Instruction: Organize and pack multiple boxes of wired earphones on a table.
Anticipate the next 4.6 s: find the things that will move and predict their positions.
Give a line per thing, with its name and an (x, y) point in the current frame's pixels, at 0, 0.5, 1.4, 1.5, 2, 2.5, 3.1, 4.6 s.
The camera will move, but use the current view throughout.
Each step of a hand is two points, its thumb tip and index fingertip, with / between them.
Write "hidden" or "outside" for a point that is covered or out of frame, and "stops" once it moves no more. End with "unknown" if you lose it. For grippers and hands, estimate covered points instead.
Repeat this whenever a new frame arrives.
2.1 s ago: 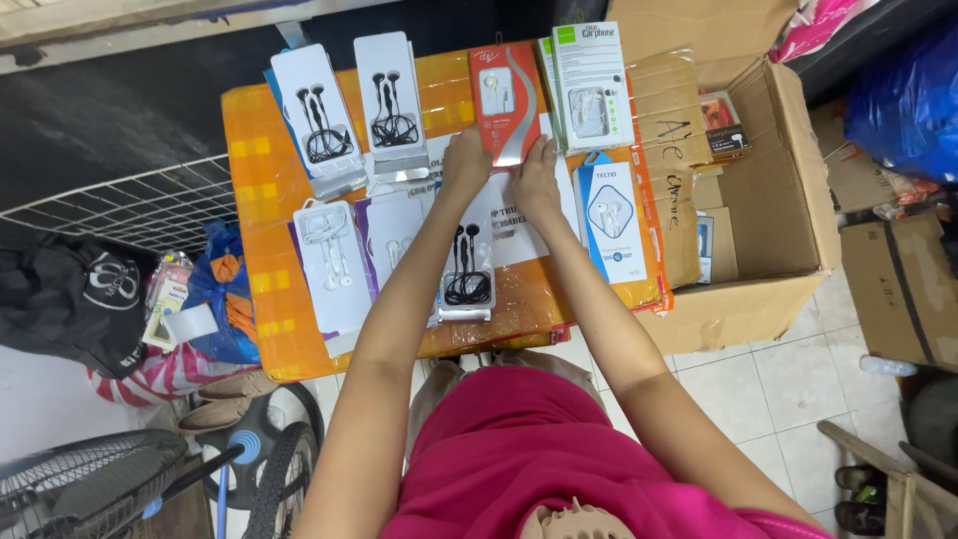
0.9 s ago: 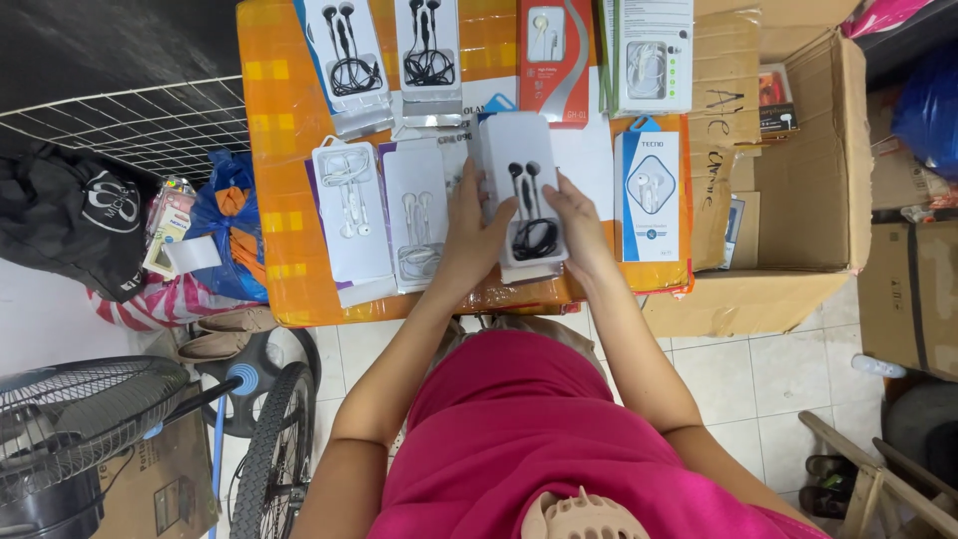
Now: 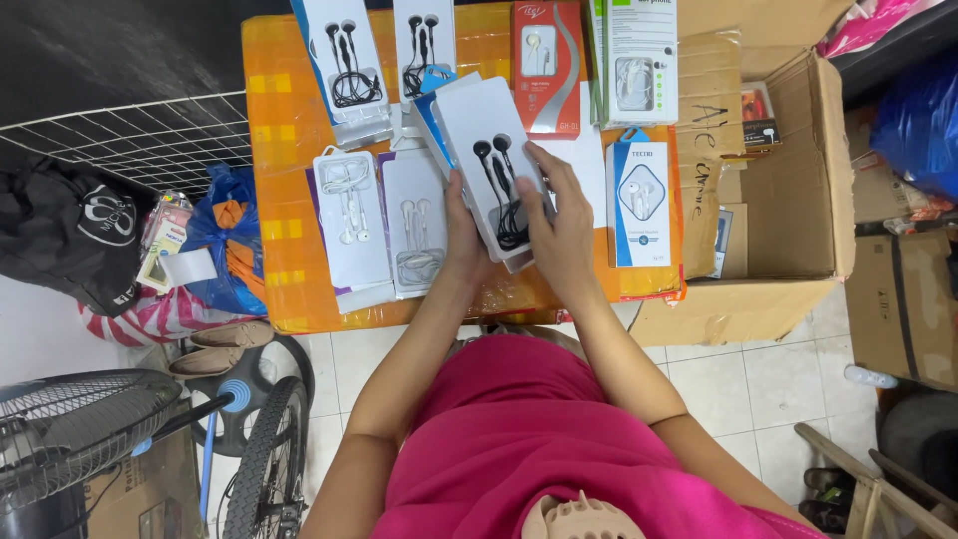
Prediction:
white tray with black earphones: (495, 168) (530, 146) (551, 131) (551, 129) (597, 136) (534, 244) (565, 213) (532, 194)
blue and white Tecno earphone box: (476, 174) (503, 151) (523, 146) (522, 142) (481, 112) (460, 84) (438, 79) (435, 88)
left hand: (452, 172)/(500, 160) (473, 156)/(511, 156) (528, 251)/(504, 133) (536, 244)/(501, 129) (489, 180)/(479, 144) (483, 161)/(486, 124) (457, 196)/(463, 105) (466, 203)/(465, 110)
right hand: (524, 178)/(531, 146) (528, 201)/(551, 132) (562, 188)/(574, 116) (562, 186)/(573, 114) (608, 194)/(624, 117) (578, 315)/(547, 233) (591, 278)/(581, 203) (555, 265)/(546, 193)

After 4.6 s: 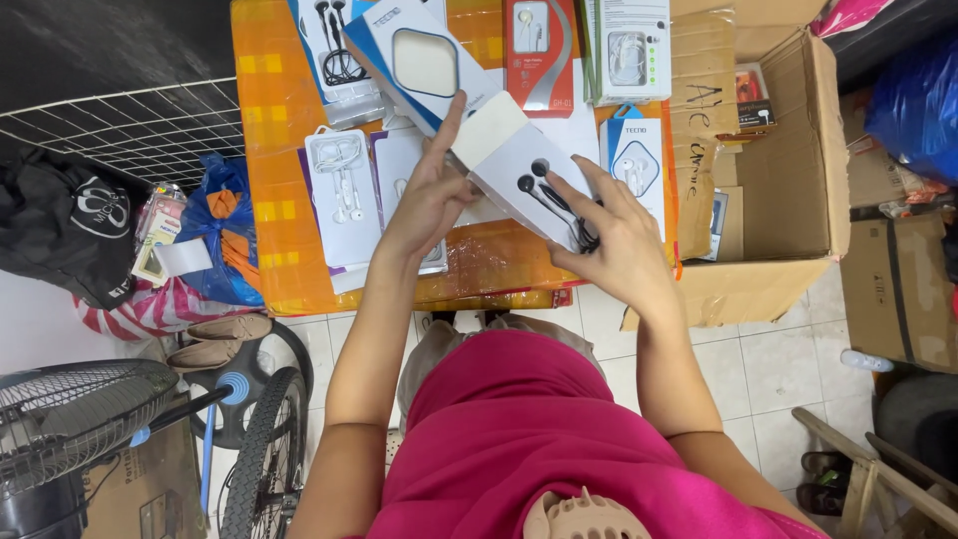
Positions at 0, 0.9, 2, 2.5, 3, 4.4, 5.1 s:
white tray with black earphones: (531, 183) (529, 155) (509, 116) (520, 118) (507, 122) (486, 100) hidden
blue and white Tecno earphone box: (431, 73) (511, 98) (508, 108) (515, 116) (506, 122) (483, 109) (465, 147)
left hand: (465, 192)/(462, 96) (539, 213)/(531, 129) (521, 198)/(475, 111) (504, 227)/(489, 126) (498, 211)/(480, 129) (540, 218)/(489, 115) (525, 190)/(474, 132)
right hand: (556, 255)/(547, 180) (576, 153)/(586, 117) (536, 197)/(548, 147) (548, 194)/(567, 156) (561, 209)/(551, 163) (572, 173)/(559, 169) (508, 197)/(526, 145)

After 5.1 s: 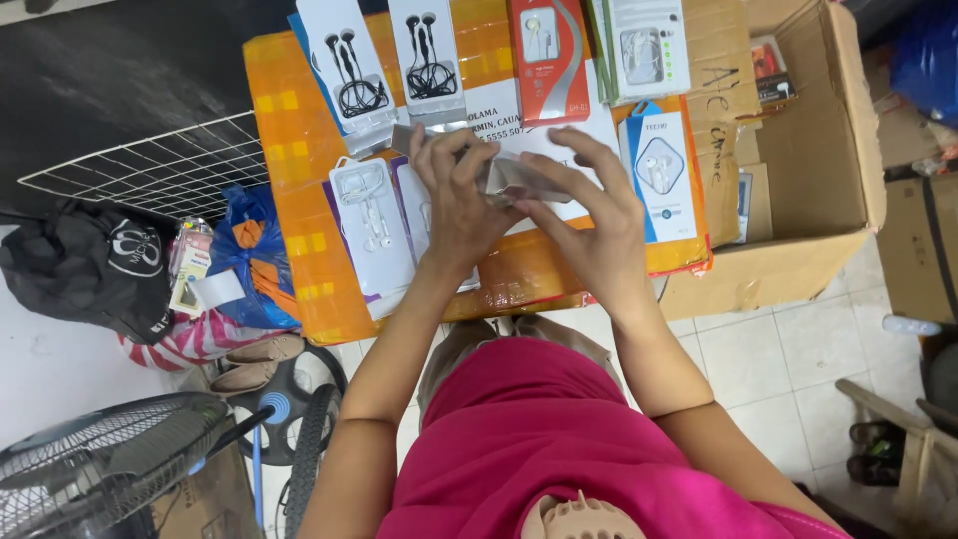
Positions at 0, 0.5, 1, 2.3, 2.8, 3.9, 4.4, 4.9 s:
blue and white Tecno earphone box: (476, 162) (496, 157) (479, 170) (575, 166) (610, 169) (571, 167) stops
white tray with black earphones: (427, 51) (427, 51) (427, 51) (427, 51) (427, 51) (427, 51) (434, 21) outside
blue and white Samsung earphone box: (430, 70) (430, 70) (430, 70) (430, 70) (430, 70) (430, 70) (437, 41) (435, 15)
left hand: (540, 195)/(484, 147) (562, 193)/(517, 146) (555, 189)/(531, 138) (567, 203)/(523, 152) (510, 232)/(525, 180) (445, 59)/(410, 34) (460, 34)/(409, 41) (455, 46)/(449, 31)
right hand: (523, 208)/(536, 156) (542, 200)/(548, 166) (549, 186)/(556, 166) (572, 213)/(585, 193) (594, 220)/(615, 160) (528, 111)/(538, 82) (469, 50)/(479, 40) (494, 57)/(502, 27)

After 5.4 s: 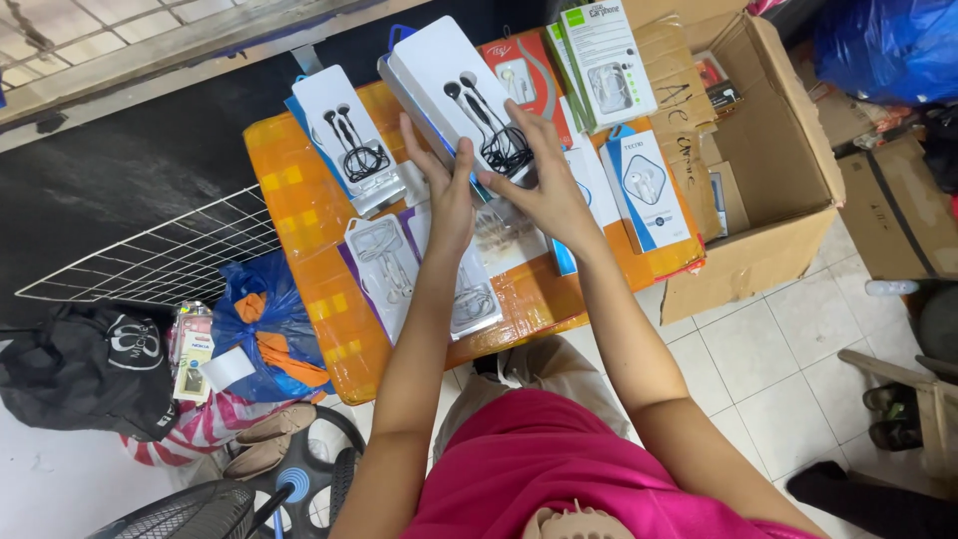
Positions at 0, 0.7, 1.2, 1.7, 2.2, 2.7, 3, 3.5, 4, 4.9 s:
white tray with black earphones: (465, 103) (516, 135) (552, 141) (546, 143) (529, 146) (527, 149) (529, 149) (634, 134) (633, 199) (599, 243)
blue and white Samsung earphone box: (454, 118) (507, 155) (541, 160) (538, 160) (515, 162) (508, 165) (507, 163) (487, 154) (462, 119) (459, 130)
left hand: (462, 142)/(411, 119) (498, 166)/(450, 136) (530, 175)/(479, 132) (532, 180)/(475, 136) (509, 176)/(459, 149) (507, 177)/(449, 153) (513, 178)/(456, 158) (494, 196)/(471, 137) (487, 178)/(462, 132) (499, 199)/(479, 154)
right hand: (483, 183)/(509, 103) (569, 195)/(586, 184) (588, 198)/(595, 169) (573, 198)/(601, 135) (573, 196)/(576, 177) (562, 227)/(560, 207) (534, 239)/(553, 188) (637, 209)/(653, 181) (643, 259)/(657, 234) (639, 293)/(646, 262)

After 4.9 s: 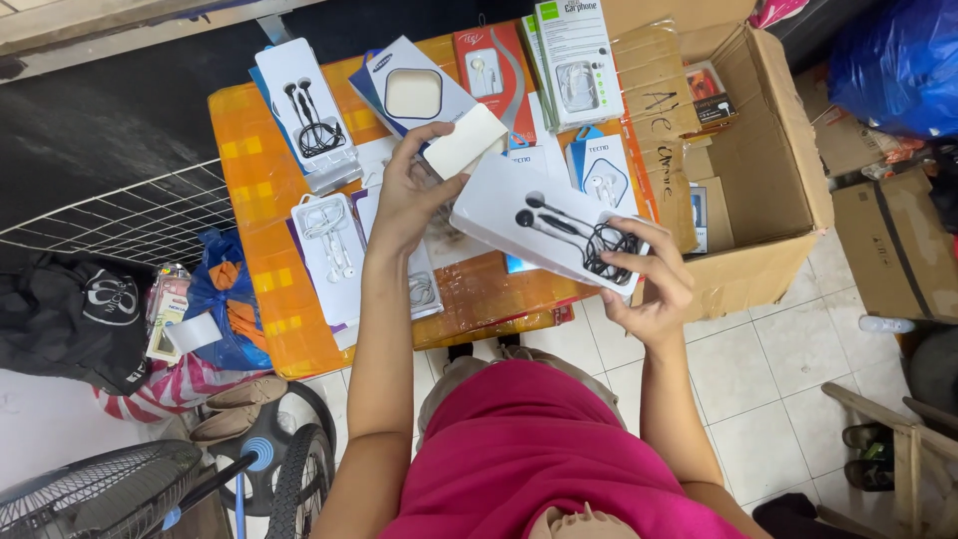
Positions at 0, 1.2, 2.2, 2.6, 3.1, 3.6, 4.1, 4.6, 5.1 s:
white tray with black earphones: (548, 228) (526, 173) (501, 143) (484, 133) (455, 137) (423, 169) hidden hidden hidden
blue and white Samsung earphone box: (419, 102) (492, 125) (496, 137) (482, 127) (454, 137) (425, 170) (411, 187) (409, 193) (394, 195)
left hand: (469, 179)/(451, 131) (534, 228)/(530, 162) (526, 246)/(533, 179) (519, 224)/(498, 160) (500, 233)/(464, 168) (389, 168)/(438, 138) (389, 157)/(427, 149) (389, 163)/(427, 147) (379, 168)/(389, 159)
right hand: (597, 285)/(607, 254) (546, 254)/(558, 200) (547, 220)/(555, 172) (533, 218)/(539, 187) (500, 216)/(499, 188) (474, 231)/(472, 208) (456, 231)/(447, 209) (455, 222)/(451, 206) (454, 220)/(458, 205)

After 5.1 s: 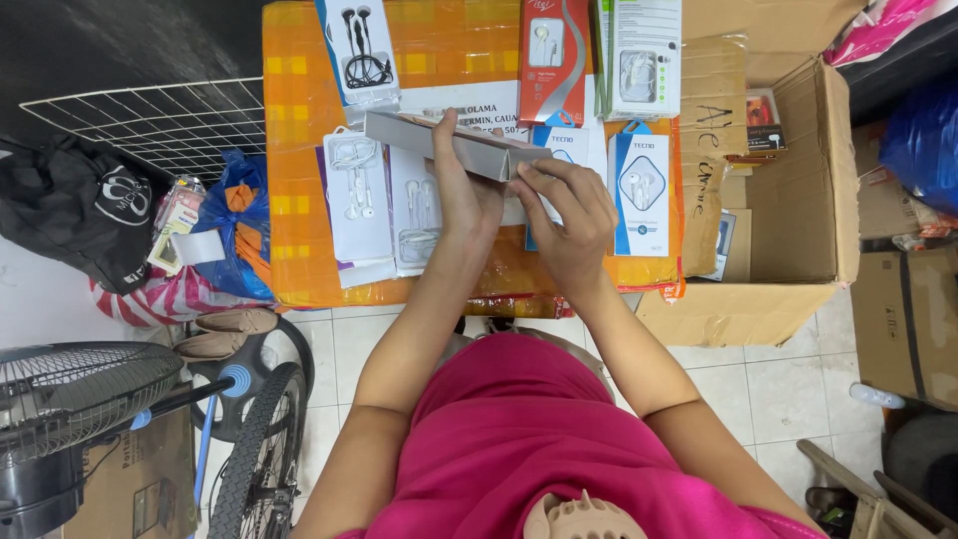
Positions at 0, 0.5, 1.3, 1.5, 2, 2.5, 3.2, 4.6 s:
blue and white Samsung earphone box: (457, 147) (469, 149) (486, 144) (491, 142) (500, 140) (512, 153) (541, 129) (489, 111)
left hand: (446, 116)/(453, 112) (448, 110)/(471, 106) (450, 106)/(495, 109) (459, 102)/(509, 107) (459, 102)/(513, 113) (459, 105)/(525, 119) (505, 142)/(507, 87) (484, 140)/(453, 99)
right hand: (516, 184)/(527, 168) (527, 188)/(516, 177) (555, 169)/(562, 153) (560, 167)/(561, 156) (563, 162)/(566, 155) (546, 192)/(554, 166) (584, 127)/(586, 101) (553, 242)/(533, 223)

